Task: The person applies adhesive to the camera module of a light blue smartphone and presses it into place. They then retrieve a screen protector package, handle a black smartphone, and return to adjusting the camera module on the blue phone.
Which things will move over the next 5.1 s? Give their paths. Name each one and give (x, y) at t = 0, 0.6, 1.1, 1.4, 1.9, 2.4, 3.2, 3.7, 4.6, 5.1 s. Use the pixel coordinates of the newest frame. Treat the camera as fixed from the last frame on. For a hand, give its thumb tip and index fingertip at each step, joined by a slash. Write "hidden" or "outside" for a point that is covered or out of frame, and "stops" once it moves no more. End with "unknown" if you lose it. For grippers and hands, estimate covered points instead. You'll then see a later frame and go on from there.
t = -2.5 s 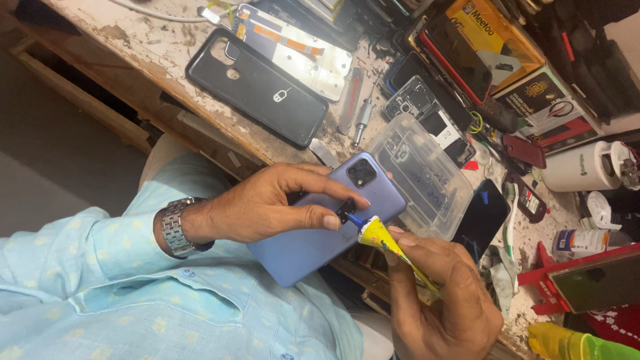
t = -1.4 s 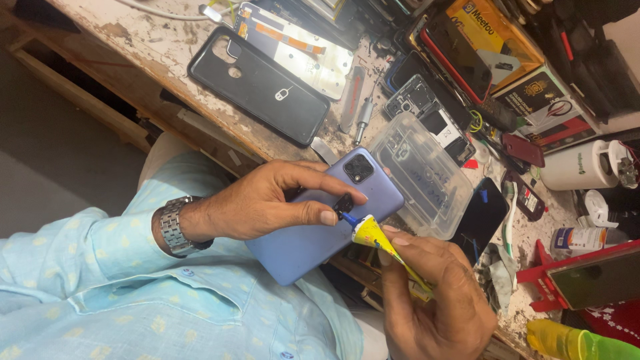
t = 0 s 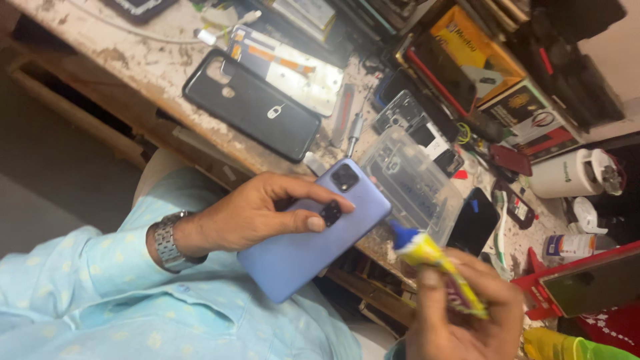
light blue smartphone: (314, 232) (319, 225) (280, 215) (279, 223) (283, 244) (283, 245) (288, 231) (323, 208) (328, 213) (321, 223)
square black camera lens cover: (331, 212) (301, 196) (276, 175) (276, 186) (275, 210) (276, 213) (292, 192) (340, 175) (371, 186) (389, 193)
yellow glue tube: (436, 265) (348, 259) hidden hidden hidden hidden hidden (499, 172) (472, 180) (472, 180)
small blue glue cap: (474, 205) (474, 205) (472, 194) (491, 187) (385, 225) (378, 224) (382, 187) (541, 166) (498, 175) (498, 175)
left hand: (320, 228)/(344, 210) (285, 211)/(318, 188) (264, 177)/(293, 174) (256, 189)/(295, 195) (251, 214)/(294, 224) (256, 219)/(297, 228) (275, 193)/(308, 197) (330, 187)/(353, 174) (346, 202)/(362, 188) (337, 202)/(355, 166)
right hand: (430, 262)/(464, 265) (314, 252)/(339, 221) (466, 202)/(477, 201) (486, 194)/(494, 191) (388, 231)/(389, 215) (381, 232)/(382, 214) (329, 231)/(342, 194) (519, 164)/(530, 154) (356, 222)/(355, 184) (382, 209)/(408, 186)

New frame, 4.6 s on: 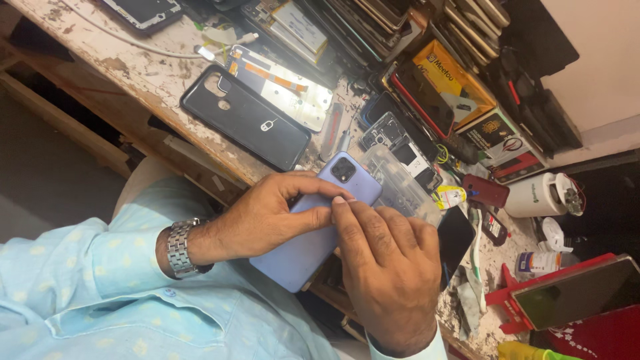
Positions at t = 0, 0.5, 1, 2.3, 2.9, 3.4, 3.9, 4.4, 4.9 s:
light blue smartphone: (314, 224) (307, 233) (313, 250) (307, 248) (302, 248) (298, 247) stops
square black camera lens cover: (356, 199) (373, 206) (341, 203) (336, 203) (332, 207) stops
left hand: (332, 214)/(347, 201) (323, 214)/(341, 180) (327, 230)/(339, 184) (327, 206)/(338, 192) (323, 213)/(331, 199) (319, 205)/(325, 197) (323, 209)/(329, 196) stops
right hand: (341, 233)/(341, 196) (366, 222)/(391, 200) (336, 221)/(359, 201) (328, 219)/(347, 202) (349, 209)/(349, 196) (341, 204)/(343, 194) (344, 201)/(345, 192) (343, 205)/(342, 192) (341, 210)/(340, 193)

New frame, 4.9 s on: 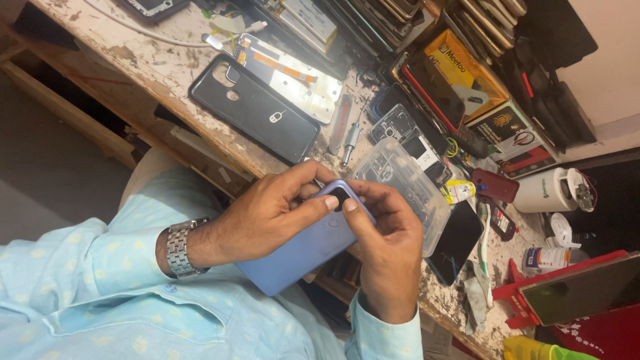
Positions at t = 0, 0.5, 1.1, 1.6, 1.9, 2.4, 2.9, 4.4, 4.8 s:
light blue smartphone: (305, 238) (302, 241) (302, 239) (299, 241) (298, 240) (296, 241) (293, 245) (283, 241) (312, 213)
square black camera lens cover: (339, 198) (338, 201) (341, 198) (340, 203) (339, 202) (341, 203) (338, 205) (329, 198) (329, 159)
left hand: (329, 205)/(337, 190) (331, 208)/(338, 191) (333, 204)/(337, 194) (330, 209)/(337, 194) (330, 208)/(336, 191) (330, 210)/(338, 193) (328, 211)/(336, 194) (306, 213)/(325, 189) (316, 181)/(329, 144)
right hand: (349, 204)/(349, 187) (352, 200)/(349, 189) (362, 205)/(353, 188) (351, 209)/(350, 193) (354, 203)/(351, 192) (353, 202)/(351, 193) (352, 205)/(351, 194) (327, 196)/(346, 178) (321, 234)/(335, 210)

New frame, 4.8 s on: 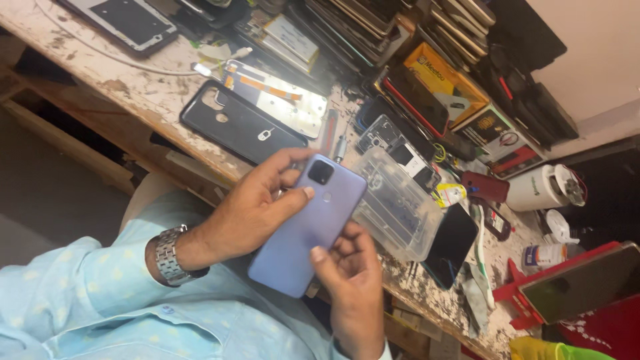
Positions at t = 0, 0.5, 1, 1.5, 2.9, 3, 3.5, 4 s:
light blue smartphone: (307, 226) (286, 203) (240, 164) (228, 171) (199, 198) (200, 200) (195, 201) (200, 208)
square black camera lens cover: (320, 172) (288, 150) (233, 104) (221, 112) (190, 141) (193, 142) (186, 143) (199, 149)
left hand: (308, 194)/(319, 157) (284, 191)/(293, 181) (234, 145)/(249, 137) (223, 151)/(240, 142) (191, 181)/(209, 172) (191, 183)/(210, 174) (185, 183)/(205, 173) (195, 186)/(217, 163)
right hand: (317, 246)/(330, 221) (286, 268)/(301, 239) (330, 309)/(334, 307) (303, 301)/(310, 302) (295, 253)/(294, 251) (299, 246)/(291, 252) (294, 248)/(291, 251) (279, 263)/(282, 255)

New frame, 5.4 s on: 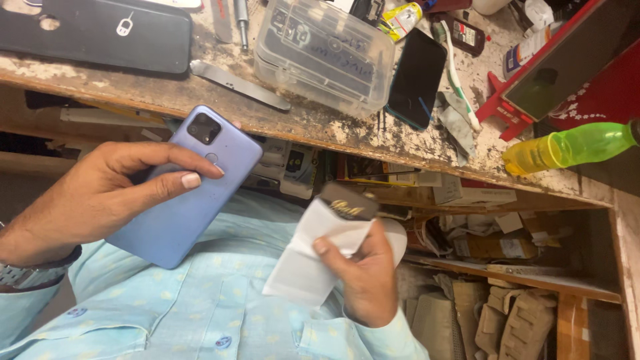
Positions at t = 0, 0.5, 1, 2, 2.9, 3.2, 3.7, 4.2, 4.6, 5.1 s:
light blue smartphone: (186, 188) (131, 165) (106, 171) (112, 180) (110, 188) (104, 196) (113, 202) (105, 200) (120, 195) (148, 183)
square black camera lens cover: (204, 128) (125, 95) (88, 102) (99, 110) (94, 121) (86, 128) (104, 135) (90, 133) (108, 129) (151, 120)
screen protector in white sleeve with gold lettering: (320, 245) (338, 196) (293, 196) (276, 156) hidden hidden hidden hidden hidden hidden
translucent white sleeve: hidden hidden hidden hidden hidden hidden hidden hidden (278, 173) (347, 208)
black anti-static screen protector: hidden hidden hidden hidden hidden hidden hidden hidden (278, 173) (347, 207)
left hand: (192, 184)/(213, 179) (134, 161)/(154, 150) (107, 166)/(124, 153) (111, 176)/(128, 164) (108, 184)/(125, 172) (98, 188)/(117, 178) (112, 194)/(132, 184) (102, 193)/(119, 182) (118, 188)/(136, 176) (155, 177)/(176, 172)
right hand: (319, 241)/(334, 209) (371, 187)/(377, 186) (313, 209)/(314, 203) (280, 170)/(282, 164) (271, 166)/(267, 172) (284, 161)/(279, 163) (283, 153)/(279, 160) (277, 169)/(275, 183) (277, 197)/(277, 197) (393, 190)/(394, 184)

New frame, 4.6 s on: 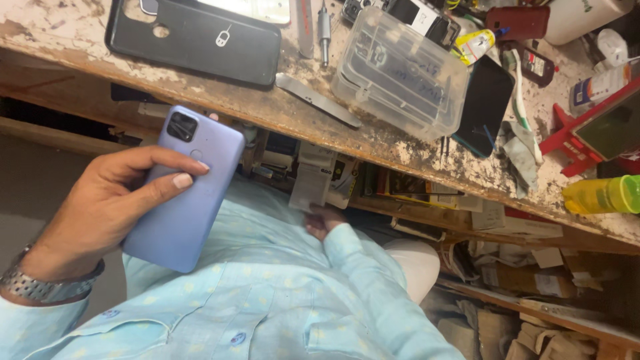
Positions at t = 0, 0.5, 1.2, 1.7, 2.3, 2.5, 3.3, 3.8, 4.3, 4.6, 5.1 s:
light blue smartphone: (184, 189) (209, 180) (233, 184) (234, 227) (244, 224) (234, 203) (317, 108) (382, 58) (420, 63) (403, 73) (412, 65)
square black camera lens cover: (182, 126) (219, 121) (260, 136) (281, 190) (292, 186) (275, 142) (292, 32) outside hidden hidden hidden
translucent white sleeve: (312, 178) (382, 223) (323, 225) (298, 230) (304, 227) (296, 184) (498, 61) stops
black anti-static screen protector: (312, 178) (385, 223) (331, 224) (306, 226) (382, 190) (564, 175) (551, 113) (417, 189) (442, 141) (430, 138) (438, 136)
left hand: (183, 182)/(199, 172) (216, 175)/(234, 172) (256, 210)/(266, 188) (260, 250)/(261, 239) (271, 239)/(259, 230) (268, 207)/(257, 208) (314, 110)/(326, 55) (378, 66)/outside (371, 52)/(376, 39) (361, 57)/(369, 42) (367, 51)/(383, 36)
right hand: (309, 202)/(309, 202) (435, 211)/(437, 206) (369, 208)/(377, 191) (332, 228)/(368, 194) (439, 174)/(444, 173) (610, 164)/(589, 162) (551, 45)/(559, 36) (419, 138)/(417, 131) (452, 122)/(463, 112) (437, 127)/(445, 119) (444, 122)/(452, 114)

